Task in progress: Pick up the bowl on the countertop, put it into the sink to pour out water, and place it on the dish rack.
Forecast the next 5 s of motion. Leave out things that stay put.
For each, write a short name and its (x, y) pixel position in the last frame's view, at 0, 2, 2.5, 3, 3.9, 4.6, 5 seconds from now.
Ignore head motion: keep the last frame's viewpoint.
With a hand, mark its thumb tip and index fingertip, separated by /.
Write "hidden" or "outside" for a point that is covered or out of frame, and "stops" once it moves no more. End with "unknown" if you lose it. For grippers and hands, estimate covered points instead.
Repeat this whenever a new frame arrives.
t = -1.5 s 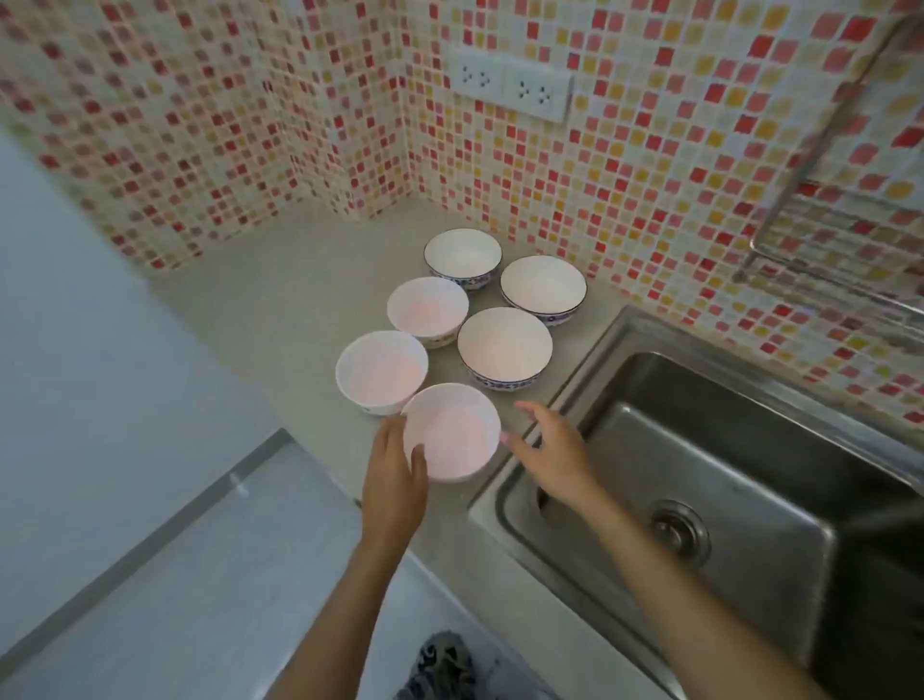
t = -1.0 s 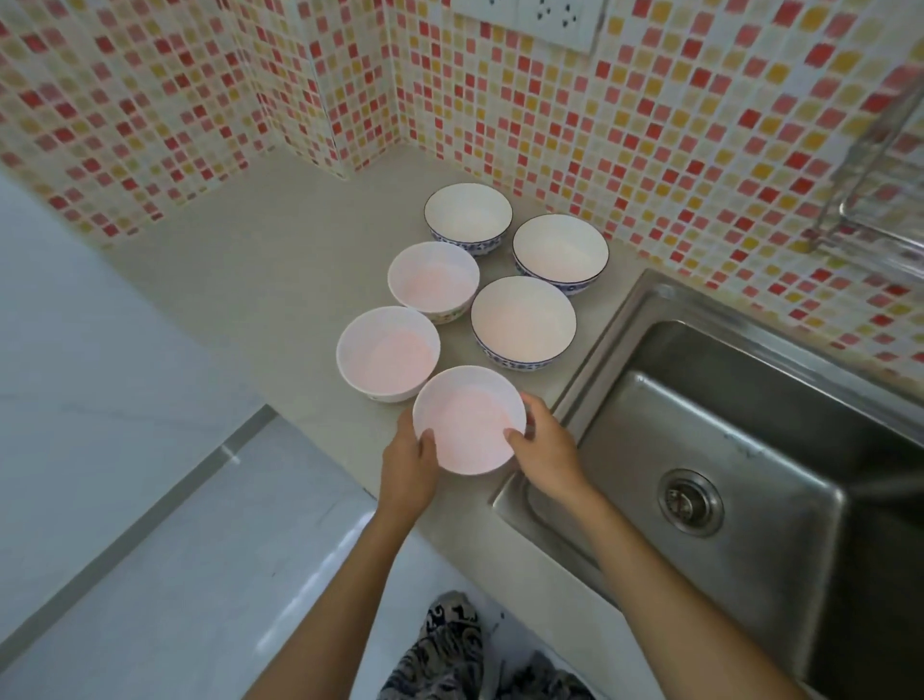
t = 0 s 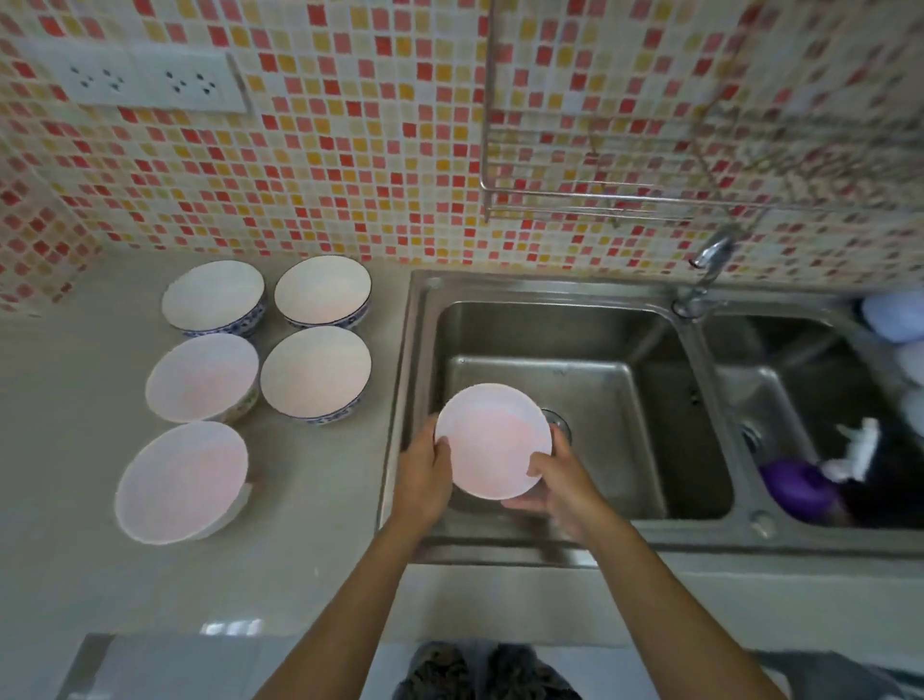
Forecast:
white bowl with bear and green leaf print: (494, 442) (591, 403) (611, 407) (665, 360) (718, 104) (638, 148) (643, 156)
left hand: (449, 431)/(451, 411) (513, 494)/(477, 454) (513, 494)/(478, 451) (557, 334)/(542, 284) (626, 220)/(615, 147) (631, 229)/(606, 151) (629, 233)/(605, 153)
right hand: (521, 464)/(525, 424) (588, 444)/(608, 383) (606, 448)/(628, 392) (715, 380)/(706, 368) (769, 104)/(814, 52) (670, 192)/(674, 105) (660, 173)/(674, 114)

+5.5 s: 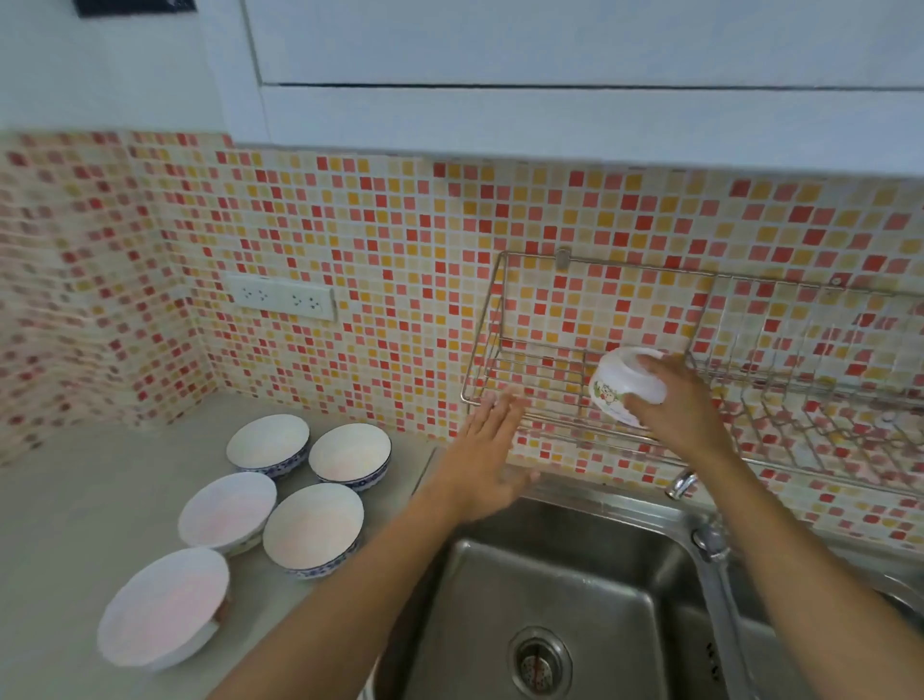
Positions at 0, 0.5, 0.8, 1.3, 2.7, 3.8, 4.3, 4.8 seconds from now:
white bowl with cartoon bear print: (165, 608) (165, 608) (165, 608) (166, 606) (561, 659) (576, 664) (551, 676) (572, 650)
left hand: (542, 463)/(521, 390) (281, 502)/(257, 461) (168, 584)/(140, 558) (103, 610)/(113, 596) outside/(470, 667) outside/(459, 686) outside/(460, 684) outside/(459, 646)
right hand: (629, 399)/(640, 360) (337, 469)/(342, 433) (211, 586)/(208, 547) (208, 616)/(213, 591) (584, 696)/(595, 655) (565, 695)/(628, 636) outside/(568, 666) (566, 661)/(610, 634)

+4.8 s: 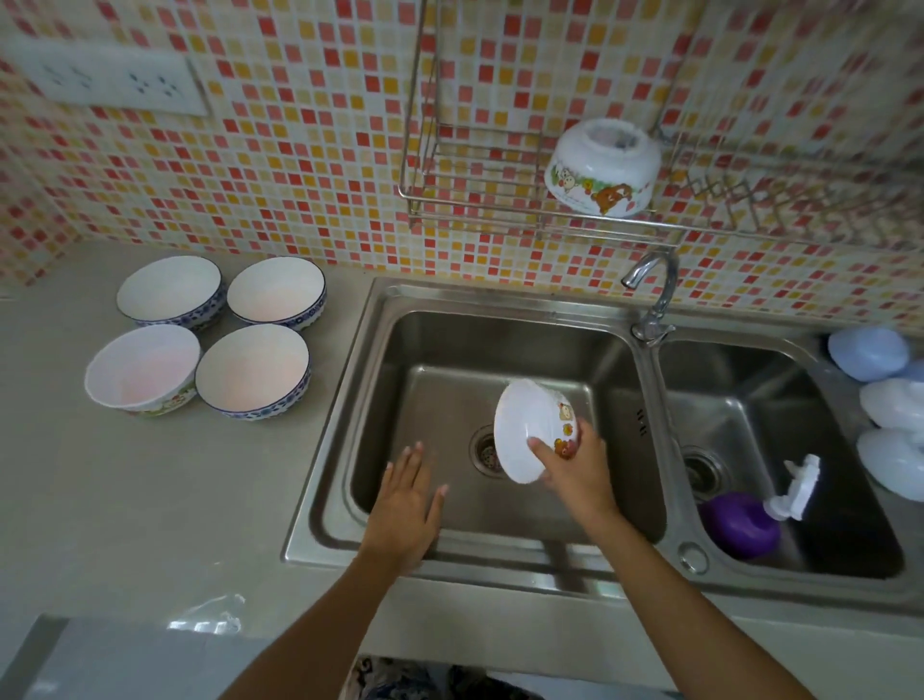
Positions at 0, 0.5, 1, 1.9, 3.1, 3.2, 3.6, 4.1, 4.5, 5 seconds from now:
white bowl with cartoon bear print: (534, 430) (547, 315) (578, 148) (485, 167) stops
left hand: (445, 486)/(430, 445) (450, 204)/(441, 149) (445, 189)/(428, 132) (443, 187)/(421, 128) (462, 179)/(454, 114) (501, 157)/(495, 88) (529, 171)/(509, 115) (505, 166)/(482, 100) (161, 260)/(133, 227) (83, 374)/(47, 364)
right hand: (530, 439)/(566, 413) (578, 320)/(573, 307) (609, 134)/(614, 129) (489, 196)/(473, 119) (541, 149)/(564, 94) (573, 161)/(615, 113) (594, 187)/(636, 139) (579, 168)/(624, 124) (271, 276)/(273, 213) (162, 369)/(176, 328)

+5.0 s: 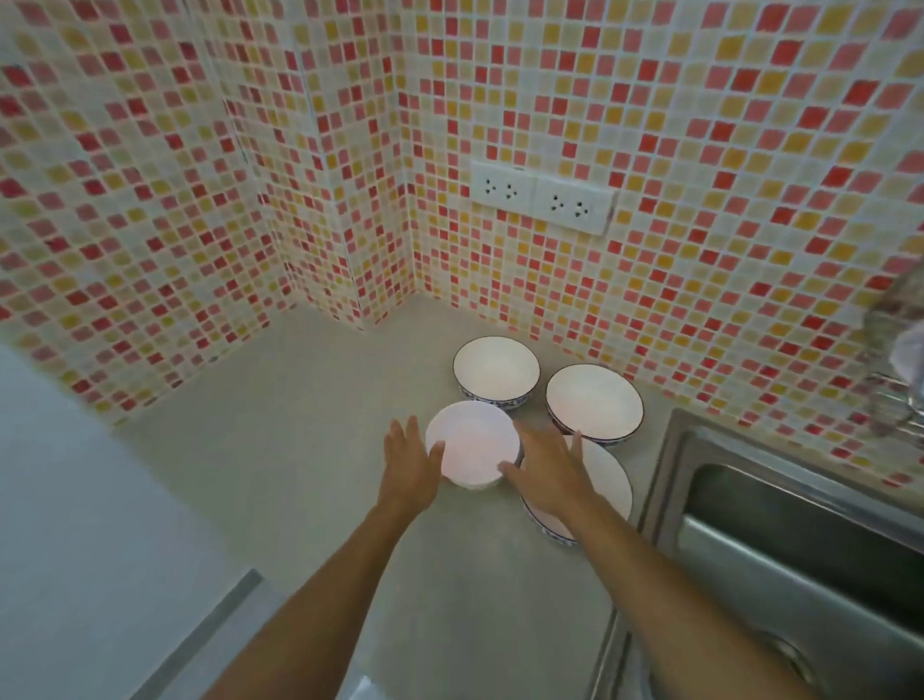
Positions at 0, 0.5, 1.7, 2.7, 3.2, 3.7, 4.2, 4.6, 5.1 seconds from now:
white bowl with cartoon bear print: (472, 443) (466, 440) outside outside outside outside outside outside outside
left hand: (439, 442)/(408, 419) (420, 448)/(419, 437) outside/(784, 673) outside outside outside outside outside outside
right hand: (500, 462)/(513, 421) (504, 455)/(509, 443) outside outside outside outside outside outside outside

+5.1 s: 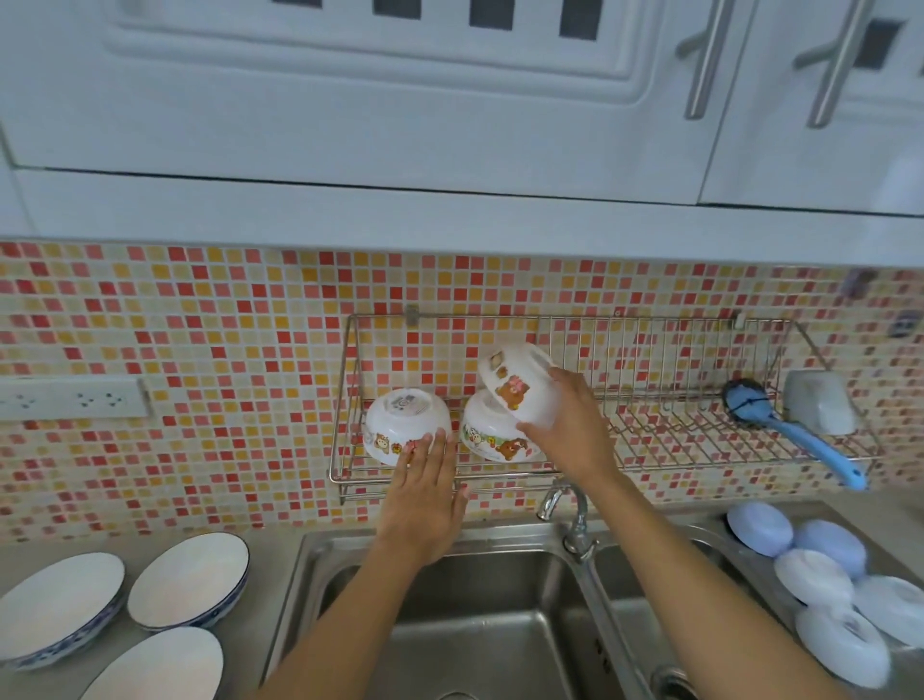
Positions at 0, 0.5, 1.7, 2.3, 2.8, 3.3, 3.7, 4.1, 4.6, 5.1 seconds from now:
white bowl with cartoon bear print: (520, 384) (502, 418) stops
blue-patterned ceramic bowl: (156, 670) (156, 670) (156, 670) (156, 670) (156, 670) outside outside (329, 682) outside outside
left hand: (470, 485)/(451, 431) (470, 482)/(450, 431) (493, 426)/(478, 391) (355, 512)/(322, 460) (119, 672)/(79, 641) outside/(80, 698) outside/(133, 686) (267, 672)/(281, 633) outside outside
right hand: (519, 425)/(547, 368) (524, 453)/(511, 402) (505, 425)/(536, 398) (483, 440)/(508, 405) (196, 668)/(226, 624) outside/(220, 674) outside/(259, 668) outside/(350, 687) outside outside

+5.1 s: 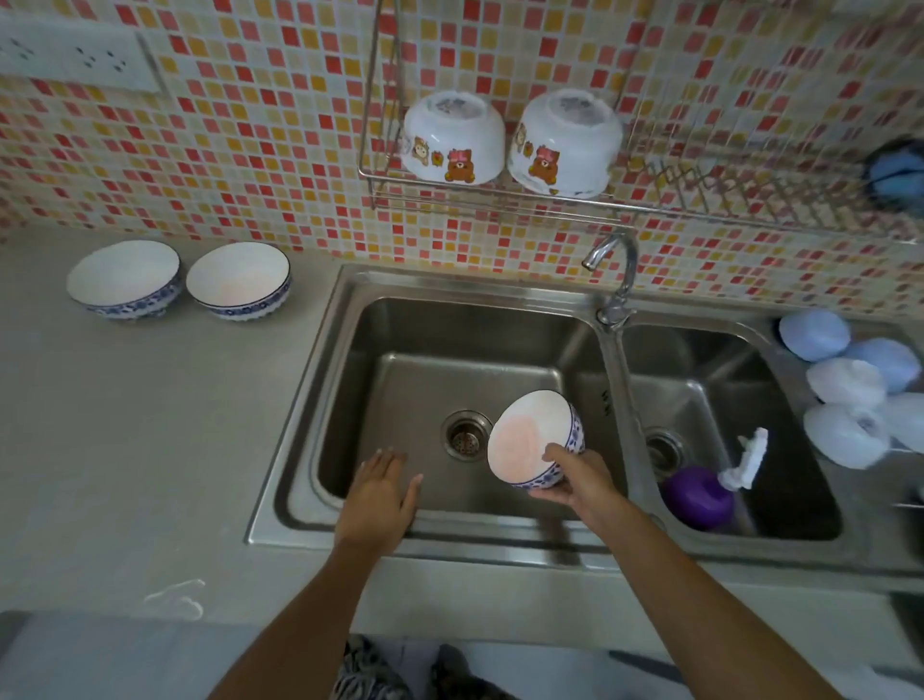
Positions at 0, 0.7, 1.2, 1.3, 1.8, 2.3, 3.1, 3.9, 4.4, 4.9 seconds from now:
blue-patterned ceramic bowl: (534, 439) (511, 437) (518, 434) (521, 412) (560, 209) (548, 47) (449, 98) (447, 137) stops
left hand: (418, 474)/(401, 455) (417, 473)/(396, 447) (416, 447)/(398, 408) (414, 390)/(403, 351) (409, 196)/(395, 140) (413, 198)/(391, 137) (408, 197)/(391, 136) (415, 183)/(396, 132) (460, 163)/(444, 125) (363, 194)/(333, 138)
right hand: (542, 460)/(544, 450) (517, 480)/(538, 426) (529, 451)/(542, 439) (544, 432)/(547, 416) (596, 248)/(591, 206) (560, 51)/(621, 5) (476, 163)/(426, 84) (478, 157)/(466, 97) (553, 160)/(587, 110) (524, 133)/(547, 94)

